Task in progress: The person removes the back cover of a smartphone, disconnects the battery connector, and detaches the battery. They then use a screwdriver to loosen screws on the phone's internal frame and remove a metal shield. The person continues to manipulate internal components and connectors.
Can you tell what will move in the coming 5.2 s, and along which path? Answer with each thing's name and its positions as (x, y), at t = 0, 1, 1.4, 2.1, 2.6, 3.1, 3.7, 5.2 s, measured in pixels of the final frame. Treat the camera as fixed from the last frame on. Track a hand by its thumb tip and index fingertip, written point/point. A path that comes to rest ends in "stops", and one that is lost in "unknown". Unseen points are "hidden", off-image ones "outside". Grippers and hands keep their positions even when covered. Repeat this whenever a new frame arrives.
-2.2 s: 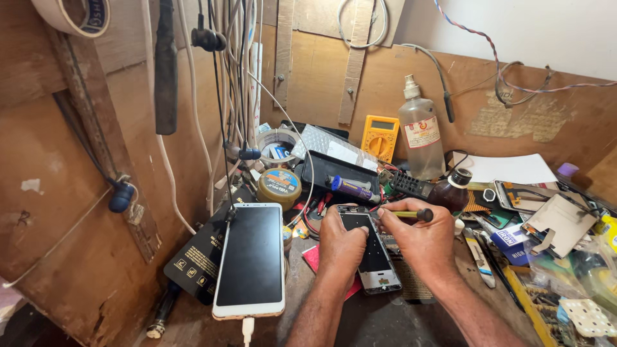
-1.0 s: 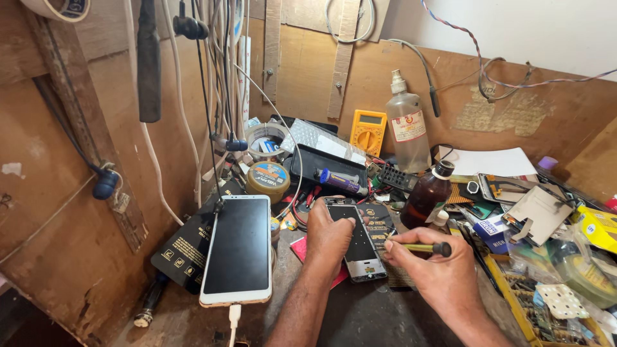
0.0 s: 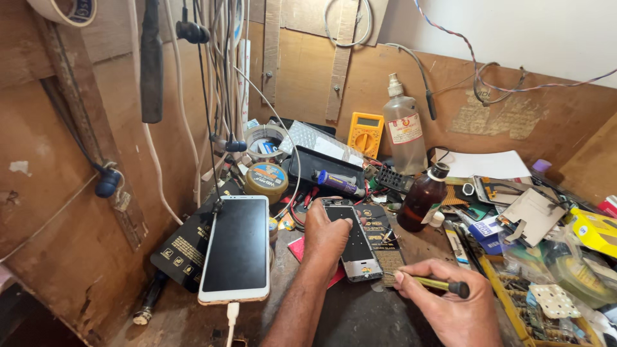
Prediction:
yellow screwdriver with black cap: (432, 282) (426, 289) (414, 269) (388, 218) (384, 211) (392, 209) (403, 209) (405, 221)
right hand: (402, 277)/(401, 276) (397, 277)/(397, 264) (387, 258)/(387, 246) (368, 215)/(368, 209) (365, 208)/(367, 201) (368, 203)/(369, 197) (376, 200)/(376, 198) (380, 222)/(380, 224)

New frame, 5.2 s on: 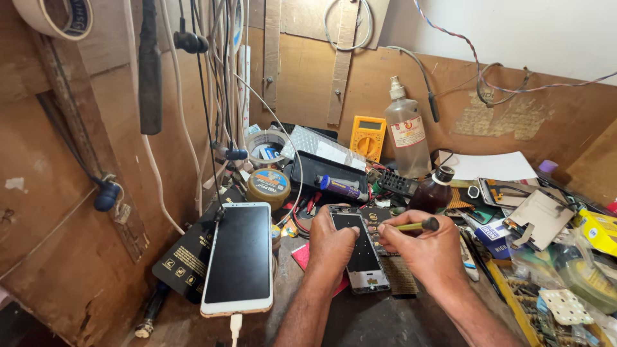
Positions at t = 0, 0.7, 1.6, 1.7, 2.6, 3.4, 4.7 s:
disassembled smartphone frame: (361, 251) (359, 250) (358, 250) (357, 249) (357, 249) (360, 250) (343, 235)
yellow screwdriver with black cap: (409, 227) (437, 273) (442, 283) (457, 279) (405, 243) (387, 212) (432, 251)
left hand: (357, 229)/(351, 211) (355, 231)/(349, 209) (354, 229)/(347, 206) (352, 227)/(346, 206) (352, 228)/(346, 210) (352, 228)/(345, 215) (338, 216)/(324, 194)
right hand: (383, 227)/(383, 229) (404, 269)/(404, 277) (416, 279)/(410, 280) (432, 269)/(425, 273) (392, 255)/(401, 258) (362, 220)/(380, 228) (418, 251)/(412, 251)

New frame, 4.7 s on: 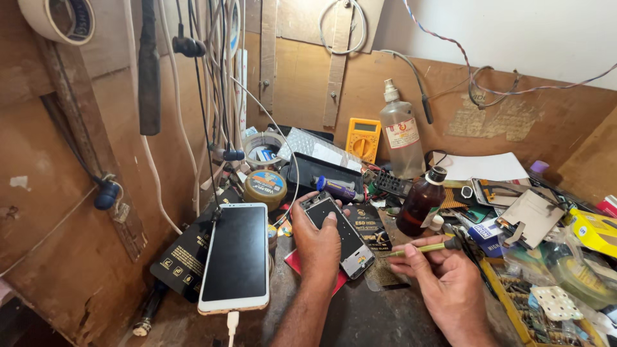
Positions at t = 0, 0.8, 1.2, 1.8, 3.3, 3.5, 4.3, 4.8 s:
yellow screwdriver with black cap: (424, 249) (401, 266) (402, 265) (400, 268) (413, 254) (408, 247) (413, 266) (386, 231)
right hand: (411, 249)/(405, 249) (384, 266)/(377, 272) (386, 265)/(380, 269) (381, 269)/(382, 273) (396, 255)/(397, 254) (392, 251)/(392, 249) (391, 262)/(391, 259) (368, 230)/(370, 224)

